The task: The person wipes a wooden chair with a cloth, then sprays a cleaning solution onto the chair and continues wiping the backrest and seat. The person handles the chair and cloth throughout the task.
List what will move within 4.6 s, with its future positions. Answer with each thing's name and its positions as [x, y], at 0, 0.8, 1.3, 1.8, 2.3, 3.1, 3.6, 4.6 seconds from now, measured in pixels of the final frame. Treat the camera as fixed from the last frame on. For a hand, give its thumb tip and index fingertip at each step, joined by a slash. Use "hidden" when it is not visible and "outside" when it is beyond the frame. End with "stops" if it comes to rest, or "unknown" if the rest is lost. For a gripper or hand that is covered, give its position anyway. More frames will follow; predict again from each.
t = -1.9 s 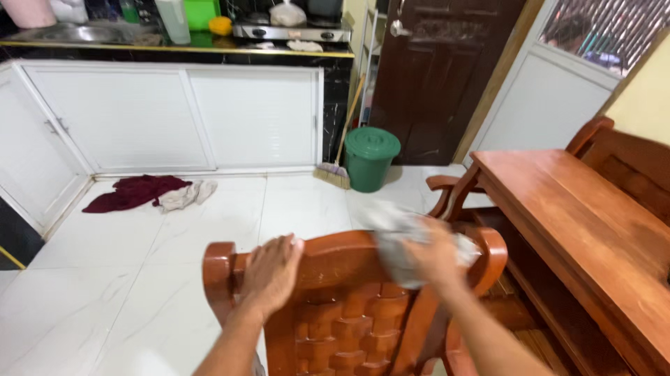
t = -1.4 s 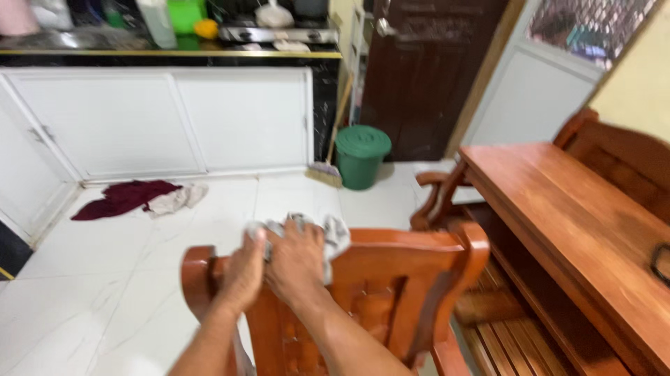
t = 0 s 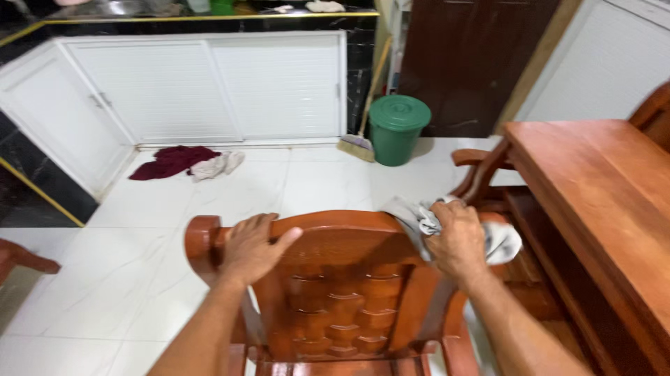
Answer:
grey cleaning cloth: [452, 230] [440, 233] [305, 230] [333, 226] [334, 241] [401, 249] [284, 251] [343, 259]
left hand: [297, 231]/[272, 214] [292, 263]/[267, 219] [281, 243]/[276, 236] [292, 261]/[277, 221] [276, 258]/[265, 219] [289, 263]/[266, 213] [211, 215]/[220, 222] [196, 217]/[212, 222]
right hand: [425, 224]/[431, 209] [439, 234]/[437, 220] [255, 230]/[267, 204] [383, 161]/[388, 170] [300, 217]/[323, 211] [408, 222]/[419, 214] [229, 266]/[231, 231] [327, 277]/[336, 271]

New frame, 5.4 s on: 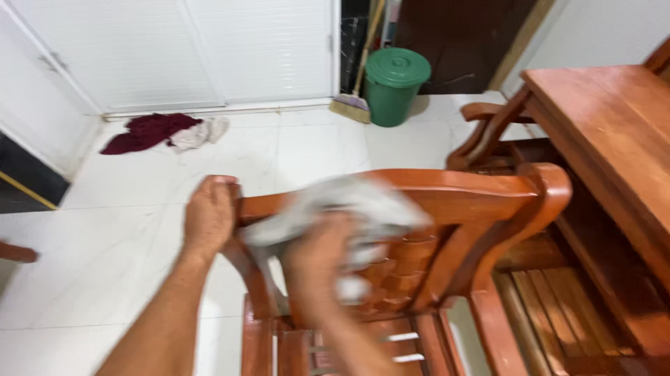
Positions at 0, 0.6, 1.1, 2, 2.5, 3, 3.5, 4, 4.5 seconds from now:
grey cleaning cloth: [337, 221] [477, 289] [525, 236] [387, 259] [419, 275] [335, 329] [506, 359] outside outside
left hand: [218, 177]/[234, 182] [214, 177]/[228, 184] [214, 177]/[230, 183] [211, 175]/[228, 181] [209, 178]/[226, 184] [214, 175]/[205, 175] outside/[494, 343] outside outside
right hand: [336, 222]/[349, 207] [505, 249]/[522, 247] [507, 169]/[517, 153] [398, 246]/[409, 242] [442, 244]/[454, 244] [368, 291]/[378, 279] outside/[519, 359] outside outside

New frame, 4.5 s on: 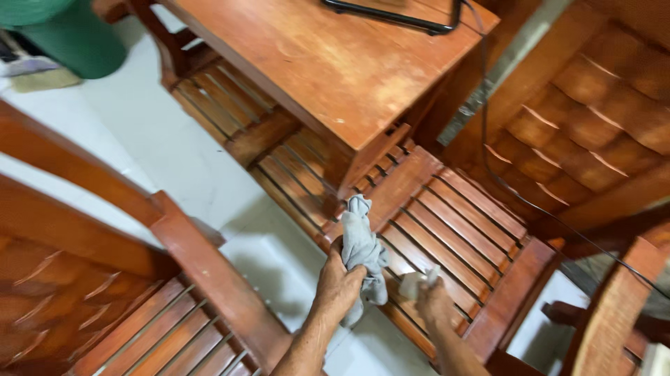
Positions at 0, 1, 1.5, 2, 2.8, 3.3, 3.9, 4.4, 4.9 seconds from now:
grey cleaning cloth: [361, 254] outside outside outside outside outside outside outside outside
translucent white spray bottle: [417, 283] outside outside outside outside outside outside outside outside
left hand: [360, 265]/[348, 232] outside outside outside outside outside outside outside outside
right hand: [418, 281]/[432, 275] outside outside outside outside outside outside outside outside

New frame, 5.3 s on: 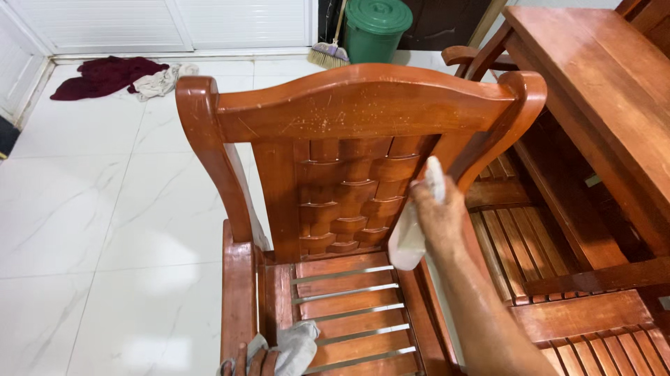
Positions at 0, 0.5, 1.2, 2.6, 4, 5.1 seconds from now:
translucent white spray bottle: [415, 219] [364, 237] [396, 244] [352, 287] [367, 302] [341, 278]
left hand: [275, 353]/[272, 347] [277, 371]/[272, 339] outside/[271, 340] outside/[271, 339] outside/[273, 341] outside/[272, 338]
right hand: [414, 186]/[416, 184] [357, 210]/[362, 207] [393, 217]/[396, 215] [345, 264]/[350, 258] [357, 282]/[361, 276] [334, 259]/[336, 256]

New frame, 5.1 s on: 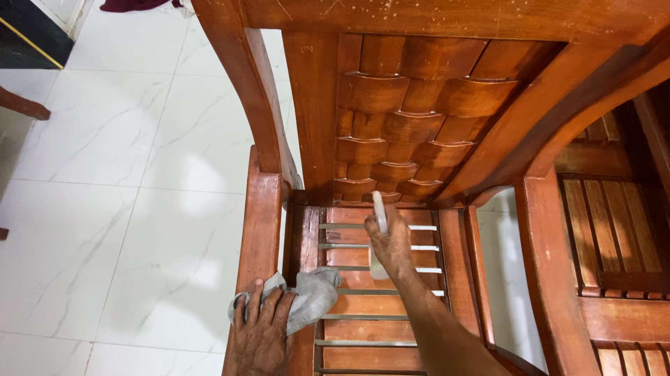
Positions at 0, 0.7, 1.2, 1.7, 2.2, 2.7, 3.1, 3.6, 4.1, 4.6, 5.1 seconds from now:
grey cleaning cloth: [300, 297] [301, 296] [336, 283] [612, 315] [585, 310] [563, 303] [553, 310] [537, 311] [618, 316] outside [413, 36]
translucent white spray bottle: [377, 240] [427, 232] outside outside outside outside outside outside outside hidden hidden
left hand: [289, 335]/[289, 293] [292, 331]/[290, 288] [331, 304]/[317, 275] [617, 371]/[622, 327] [599, 370]/[606, 327] [582, 355]/[583, 327] [557, 337]/[562, 307] [566, 359]/[575, 343] [623, 314]/[586, 282] [545, 180]/[506, 116] [252, 283]/[217, 247]
right hand: [371, 218]/[374, 215] [418, 203]/[423, 193] outside outside outside outside outside outside outside outside [362, 18]/[420, 14]

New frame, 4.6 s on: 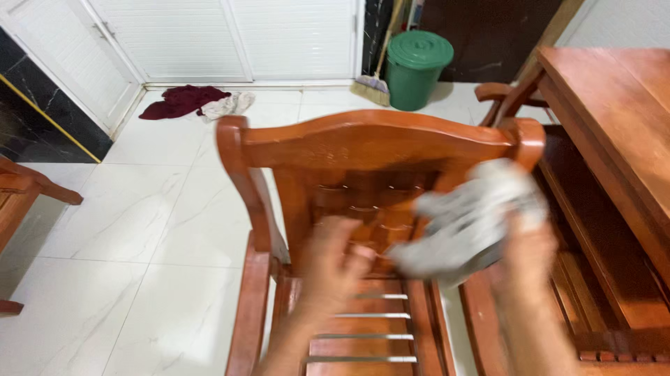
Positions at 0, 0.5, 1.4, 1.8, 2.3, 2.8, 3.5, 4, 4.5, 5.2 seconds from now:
grey cleaning cloth: [471, 221] [344, 172] [338, 258] [385, 270] [319, 276] [370, 271] [359, 243] [331, 216] [411, 202] [355, 138]
left hand: [367, 248]/[356, 224] [256, 318]/[234, 295] [283, 327]/[268, 295] [318, 292]/[307, 280] [306, 290]/[298, 286] [332, 331]/[315, 309] [331, 257]/[318, 255] [297, 264]/[302, 263] [380, 252]/[348, 213] [301, 122]/[293, 123]
right hand: [511, 206]/[513, 195] [318, 166]/[349, 161] [328, 276]/[327, 257] [376, 288]/[380, 276] [318, 298]/[315, 290] [374, 265]/[383, 264] [350, 245]/[365, 221] [338, 232]/[328, 213] [427, 179]/[419, 179] [387, 101]/[421, 101]

